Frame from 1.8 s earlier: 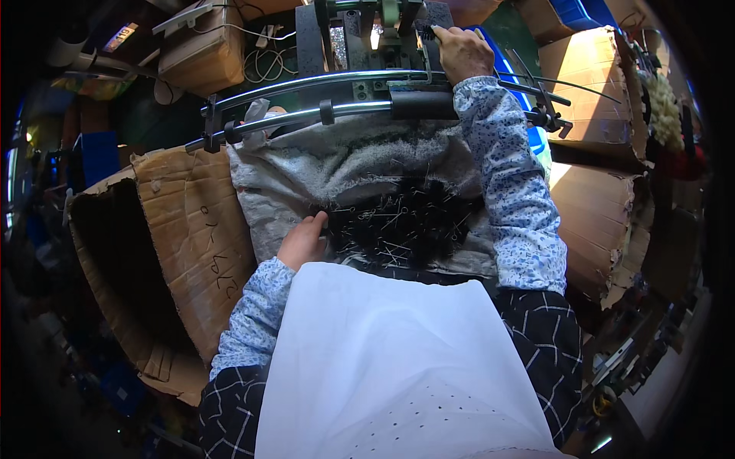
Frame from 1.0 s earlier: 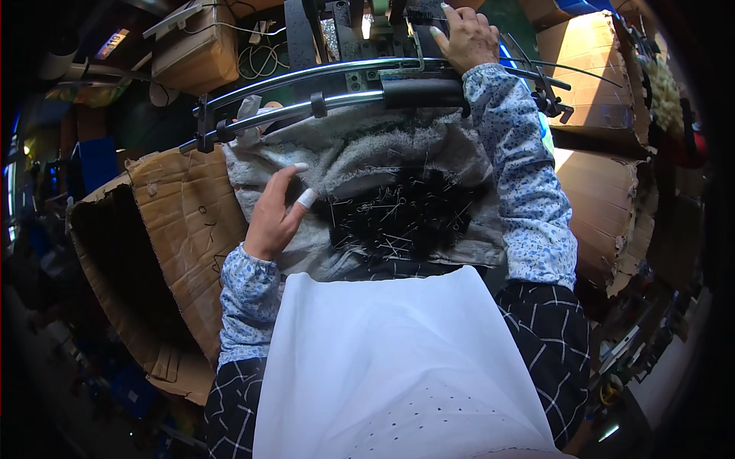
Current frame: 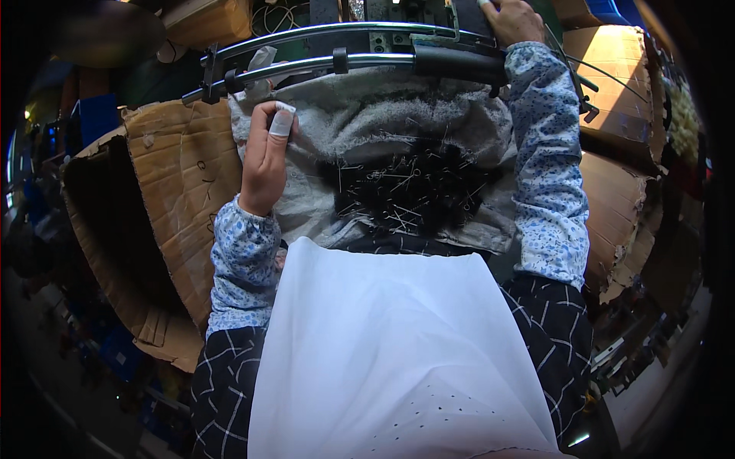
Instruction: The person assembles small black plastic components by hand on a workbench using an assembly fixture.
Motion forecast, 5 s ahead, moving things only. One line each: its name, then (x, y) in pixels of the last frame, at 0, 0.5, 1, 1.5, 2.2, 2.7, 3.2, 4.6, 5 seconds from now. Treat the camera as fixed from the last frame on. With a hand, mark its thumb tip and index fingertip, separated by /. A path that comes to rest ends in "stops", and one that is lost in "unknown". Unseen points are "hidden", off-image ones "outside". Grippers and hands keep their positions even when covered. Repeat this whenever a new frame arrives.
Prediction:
sliding fixture carriage with black grip: (457, 63) (451, 63) (451, 63) (451, 63) (404, 59) (459, 63) stops
black wire-stem brush: (297, 124) (368, 114) outside outside hidden hidden hidden hidden hidden
black wire-stem brush: hidden hidden hidden (335, 182) (315, 143) (318, 127) (391, 108) outside outside
black wire-stem brush: hidden hidden hidden hidden hidden hidden hidden (334, 160) (328, 138)
left hand: (282, 121)/(291, 110) (350, 137)/(354, 103) (343, 202)/(333, 176) (334, 199)/(326, 168) (308, 165)/(304, 135) (298, 149)/(303, 113) (371, 130)/(374, 99) (330, 170)/(339, 146) (309, 156)/(316, 124)
right hand: outside (482, 24)/(481, 12) (478, 1)/outside outside outside (483, 2)/outside (501, 29)/(497, 14) outside (472, 5)/outside

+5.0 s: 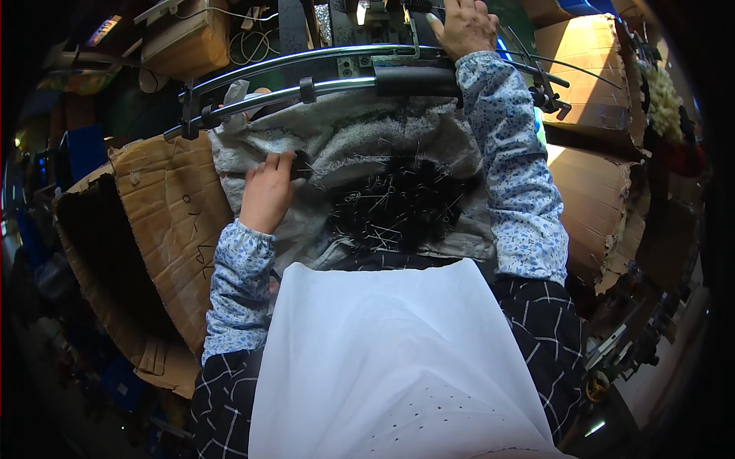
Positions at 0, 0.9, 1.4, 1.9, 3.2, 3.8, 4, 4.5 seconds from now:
sliding fixture carriage with black grip: (417, 80) (369, 82) (417, 80) (417, 80) (417, 80) (361, 83) (367, 82) (419, 80)
black wire-stem brush: (302, 165) (282, 162) (314, 147) (358, 82) (413, 3) (419, 4) (421, 5) (426, 5)
black wire-stem brush: hidden hidden hidden hidden (316, 157) (292, 151) (287, 148) (323, 142)
left hand: (286, 185)/(290, 154) (273, 170)/(281, 143) (303, 161)/(298, 136) (319, 164)/(309, 128) (305, 178)/(320, 157) (275, 166)/(280, 142) (274, 159)/(276, 137) (301, 146)/(301, 134)
right hand: (429, 16)/outside (411, 15)/(413, 8) (490, 1)/outside (382, 79)/(375, 67) (422, 11)/outside (392, 15)/(396, 10) (398, 14)/(400, 9) (467, 6)/(461, 6)

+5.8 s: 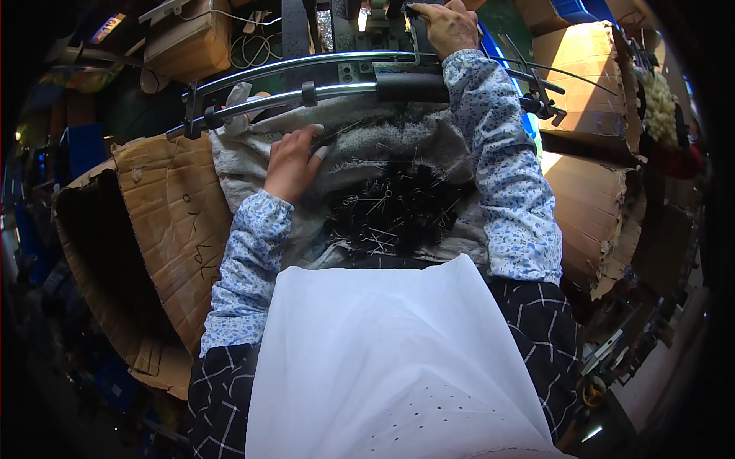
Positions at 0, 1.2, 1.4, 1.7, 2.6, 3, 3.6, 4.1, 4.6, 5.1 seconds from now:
sliding fixture carriage with black grip: (415, 87) (415, 86) (413, 87) (413, 87) (413, 87) (411, 87) (358, 89) (416, 86) stops
black wire-stem brush: (320, 138) (299, 136) (314, 128) (335, 122) (409, 12) (415, 12) hidden hidden hidden hidden
black wire-stem brush: hidden (314, 159) (314, 159) (311, 158) (306, 155) (302, 141) (284, 137) (328, 129) (382, 135) (416, 14)
left hand: (318, 153)/(313, 131) (289, 161)/(283, 132) (296, 157)/(294, 128) (323, 151)/(326, 126) (305, 173)/(306, 146) (291, 160)/(293, 134) (277, 153)/(281, 127) (308, 154)/(313, 127) (371, 152)/(371, 125) (381, 222)/(374, 179)
right hand: (419, 14)/(410, 6) (438, 17)/(440, 15) (455, 13)/(452, 12) (432, 51)/(429, 32) (421, 18)/(418, 8) (430, 25)/(435, 11) (389, 23)/(394, 14) (448, 9)/(437, 10) (397, 133)/(382, 115) (433, 20)/(426, 12)

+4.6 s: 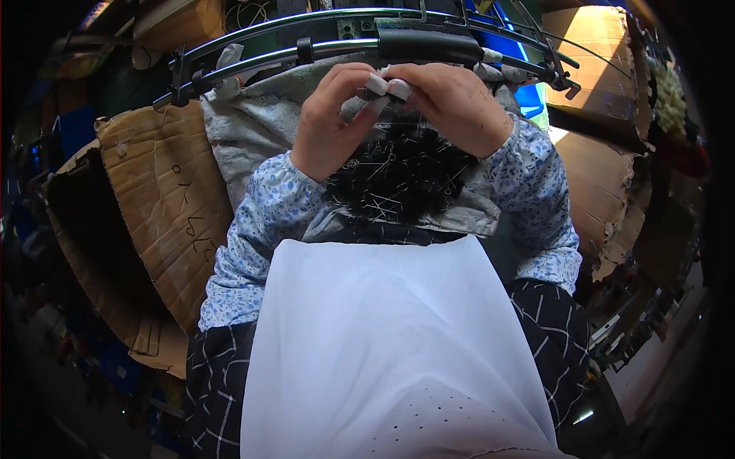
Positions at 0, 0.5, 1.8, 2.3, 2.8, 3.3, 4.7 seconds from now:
sliding fixture carriage with black grip: (428, 46) (428, 46) (426, 44) (378, 44) (422, 45) stops
black wire-stem brush: (388, 94) outside outside outside outside outside hidden
black wire-stem brush: hidden hidden hidden hidden hidden (260, 152) outside
pile of black brushes: (397, 174) (408, 175) (370, 153) stops
left hand: (375, 113)/(376, 83) (383, 189)/(377, 144) (262, 125)/(261, 109) (256, 199)/(257, 180) (267, 196)/(266, 173) (253, 173)/(250, 147) (298, 176)/(294, 142)
right hand: (404, 93)/(388, 74) outside outside outside outside outside outside

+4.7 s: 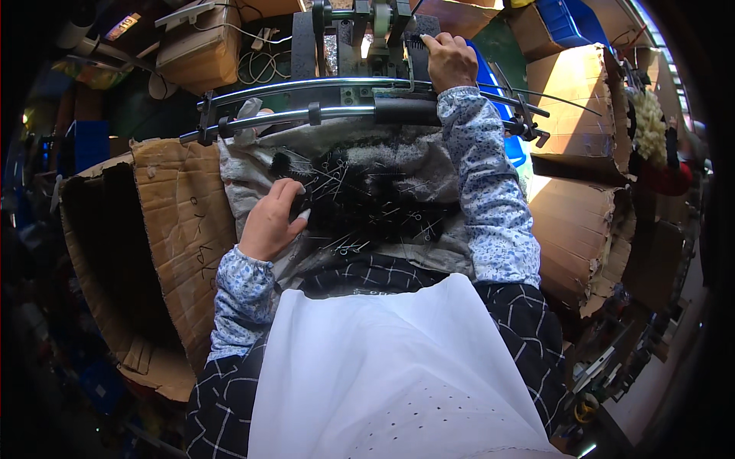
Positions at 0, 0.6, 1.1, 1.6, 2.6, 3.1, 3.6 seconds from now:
sliding fixture carriage with black grip: (409, 111) (409, 111) (382, 110) (399, 110) stops
black wire-stem brush: (302, 202) (301, 208) (286, 208) (250, 205) (400, 65) (410, 40) (409, 41)
left hand: (302, 219)/(301, 190) (299, 223)/(305, 198) (281, 225)/(288, 201) (231, 209)/(231, 194) (319, 197)/(307, 177) stops
right hand: (434, 46)/(427, 37) (424, 49)/(419, 39) (409, 54)/(414, 42) (424, 53)/(429, 42) (409, 82)/(403, 65) (424, 46)/(415, 34) (422, 46)/(415, 34)

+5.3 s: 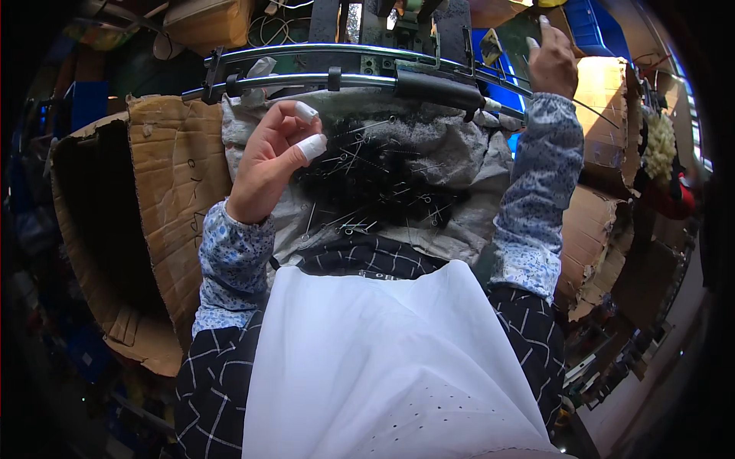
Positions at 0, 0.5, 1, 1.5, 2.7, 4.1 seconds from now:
black wire-stem brush: (330, 129) (445, 29) (438, 22) (444, 21) hidden hidden
black wire-stem brush: hidden hidden (308, 161) (296, 152) (316, 129) (445, 22)
left hand: (313, 144)/(309, 115) (313, 169)/(307, 141) (309, 182)/(310, 146) (304, 165)/(301, 135) (312, 149)/(312, 123) (291, 162)/(295, 133)
right hand: (524, 38)/(527, 26) (451, 36)/(448, 22) (453, 27)/(446, 17) (457, 39)/(467, 25) (541, 38)/(542, 28) (456, 34)/(465, 19)

